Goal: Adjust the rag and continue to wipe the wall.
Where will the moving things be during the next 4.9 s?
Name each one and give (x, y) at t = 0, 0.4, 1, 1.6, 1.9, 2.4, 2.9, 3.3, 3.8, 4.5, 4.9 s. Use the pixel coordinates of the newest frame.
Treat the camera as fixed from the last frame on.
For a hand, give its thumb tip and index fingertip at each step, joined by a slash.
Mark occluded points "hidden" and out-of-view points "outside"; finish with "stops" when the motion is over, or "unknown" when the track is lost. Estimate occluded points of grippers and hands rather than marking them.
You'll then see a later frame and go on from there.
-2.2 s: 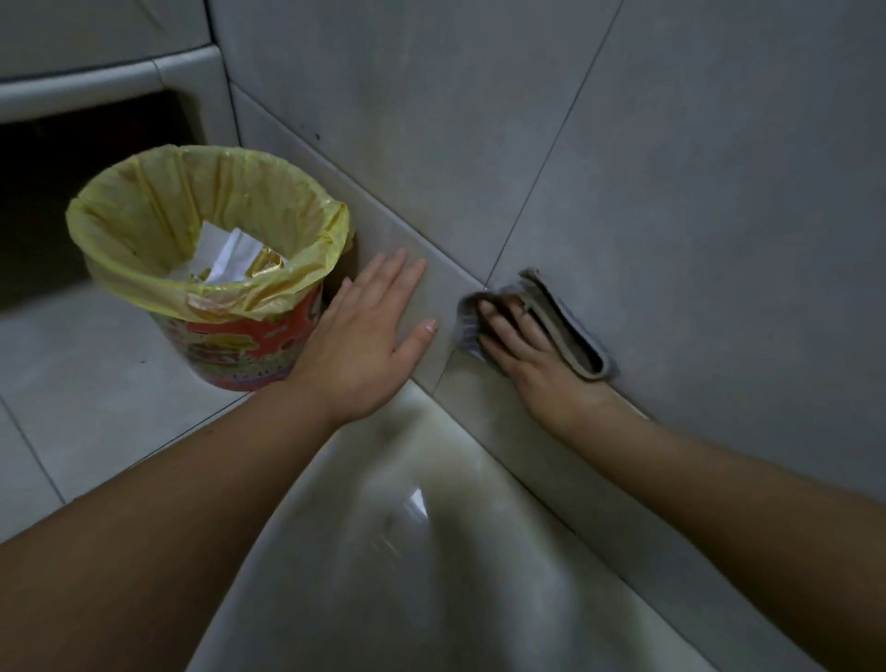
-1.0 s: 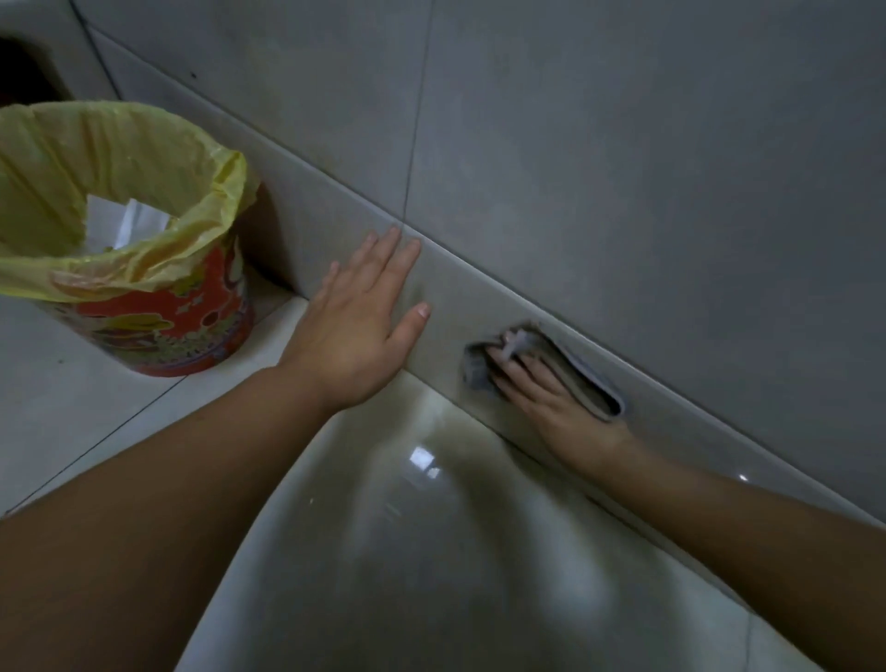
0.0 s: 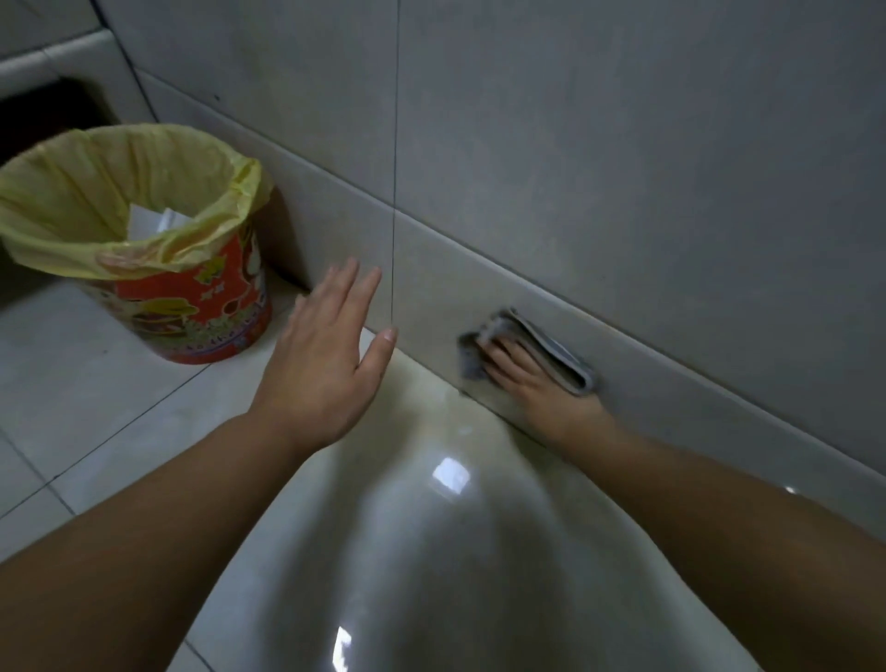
gray striped rag: (529, 346) (633, 332) (642, 294) (565, 394) (570, 438) (775, 486) outside outside outside (853, 552) (814, 508)
left hand: (392, 326)/(375, 265) (505, 342)/(492, 273) (510, 322)/(489, 254) (485, 372)/(475, 310) (476, 380)/(467, 321) (567, 391)/(554, 318) (708, 449)/(686, 354) outside (732, 507)/(732, 417) (728, 489)/(739, 407) (713, 480)/(722, 404)
right hand: (545, 406)/(501, 369) (615, 376)/(576, 337) (599, 334)/(575, 293) (557, 434)/(526, 403) (546, 475)/(534, 445) (766, 525)/(701, 468) (874, 548)/(817, 488) (876, 562)/outside (838, 501)/outside (821, 563)/(793, 511) (779, 515)/(746, 470)

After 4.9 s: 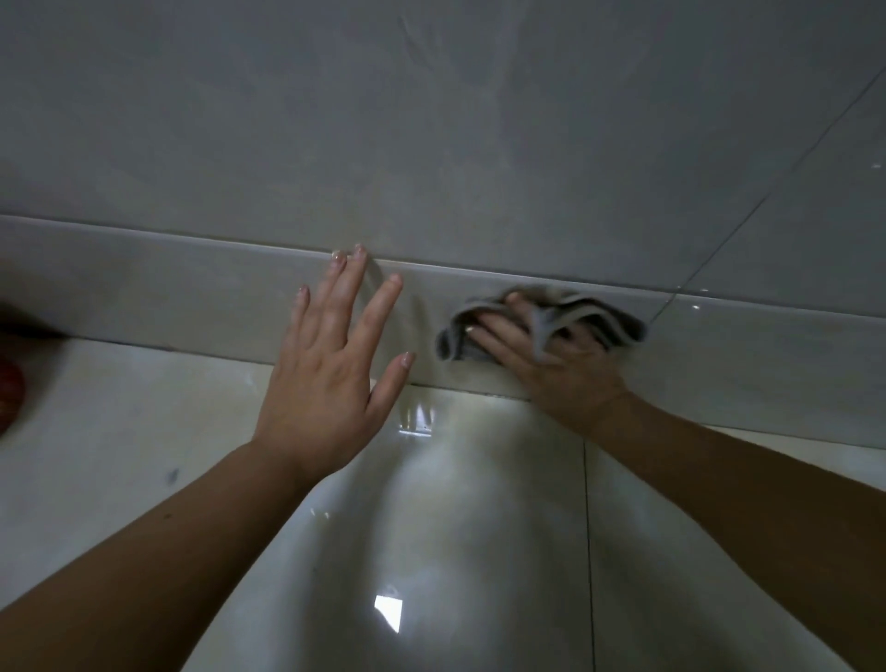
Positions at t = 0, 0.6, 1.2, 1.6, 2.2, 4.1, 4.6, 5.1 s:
gray striped rag: (543, 326) (575, 364) (499, 374) (656, 311) (728, 315) (642, 356) (699, 348) (758, 340)
left hand: (402, 350)/(385, 275) (371, 373)/(359, 303) (322, 367)/(302, 299) (426, 377)/(412, 299) (734, 399)/(754, 239) (614, 367)/(639, 293) (600, 377)/(626, 306) (661, 377)/(699, 301)
right hand: (523, 344)/(483, 319) (549, 388)/(518, 368) (485, 428)/(491, 361) (629, 338)/(585, 303) (681, 373)/(724, 280) (719, 333)/(701, 347) unknown

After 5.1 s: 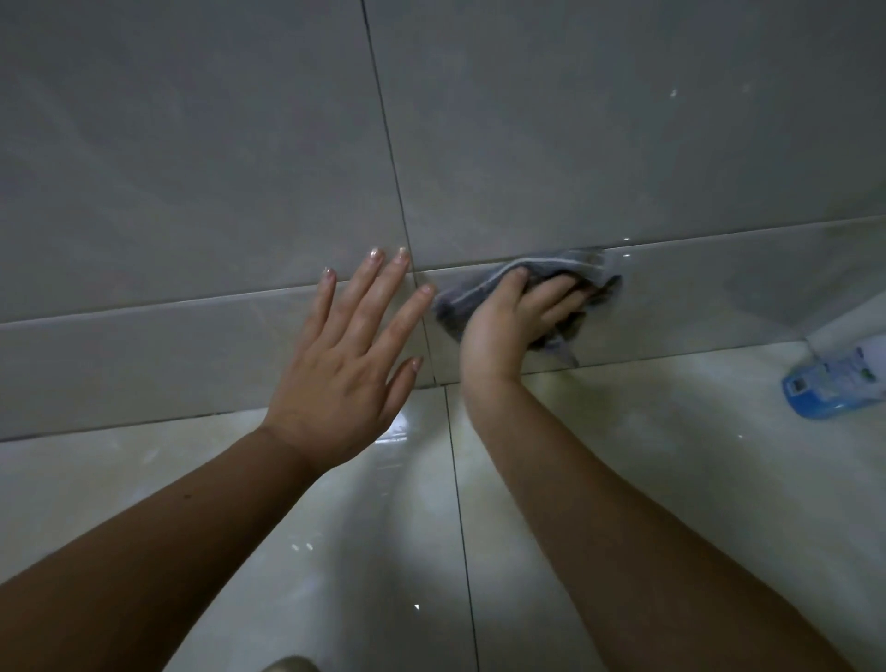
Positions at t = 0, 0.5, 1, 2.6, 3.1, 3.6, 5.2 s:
gray striped rag: (533, 291) (646, 260) (706, 218) hidden hidden (554, 350) (750, 308)
left hand: (414, 351)/(415, 278) (471, 345)/(478, 274) (522, 332)/(534, 258) (620, 334)/(653, 266) (536, 344)/(558, 276) (484, 357)/(499, 286) (519, 352)/(536, 279)
right hand: (548, 280)/(555, 271) (619, 247)/(636, 239) (685, 205)/(704, 155) unknown

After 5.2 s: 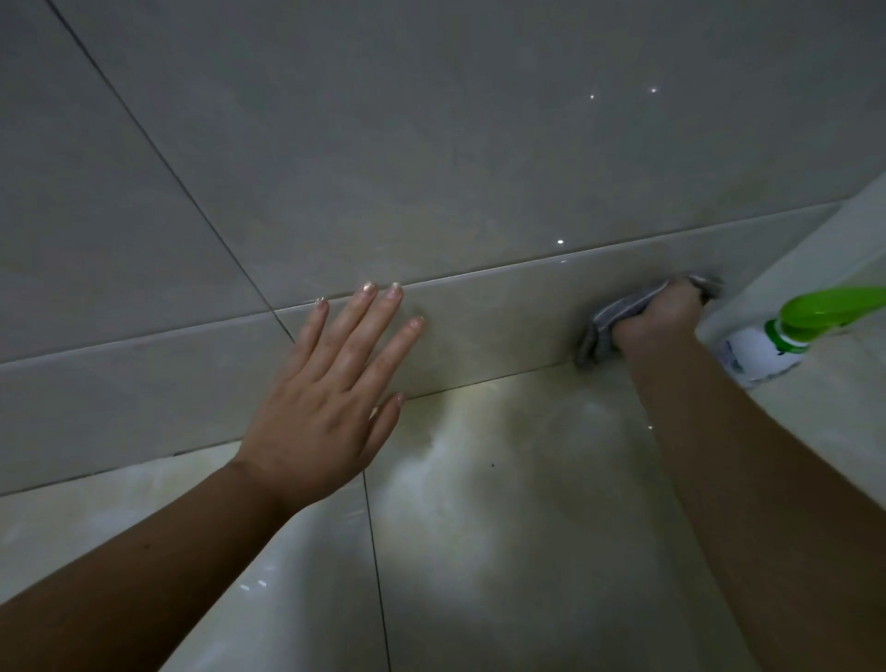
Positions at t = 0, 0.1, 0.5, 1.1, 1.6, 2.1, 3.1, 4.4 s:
gray striped rag: (634, 310) (594, 311) (457, 347) (577, 330) (337, 394) (326, 376) (622, 380) (677, 416)
left hand: (395, 384)/(401, 309) (387, 379)/(390, 304) (367, 395)/(368, 318) (330, 394)/(330, 316) (229, 437)/(217, 355) (184, 458)/(186, 350) (545, 377)/(553, 344) (583, 399)/(573, 384)
right hand: (641, 276)/(638, 282) (635, 268)/(631, 278) (487, 309)/(503, 297) (627, 287)/(596, 287) (379, 364)/(352, 367) (351, 333)/(300, 344) (689, 350)/(661, 307) (692, 423)/(692, 408)

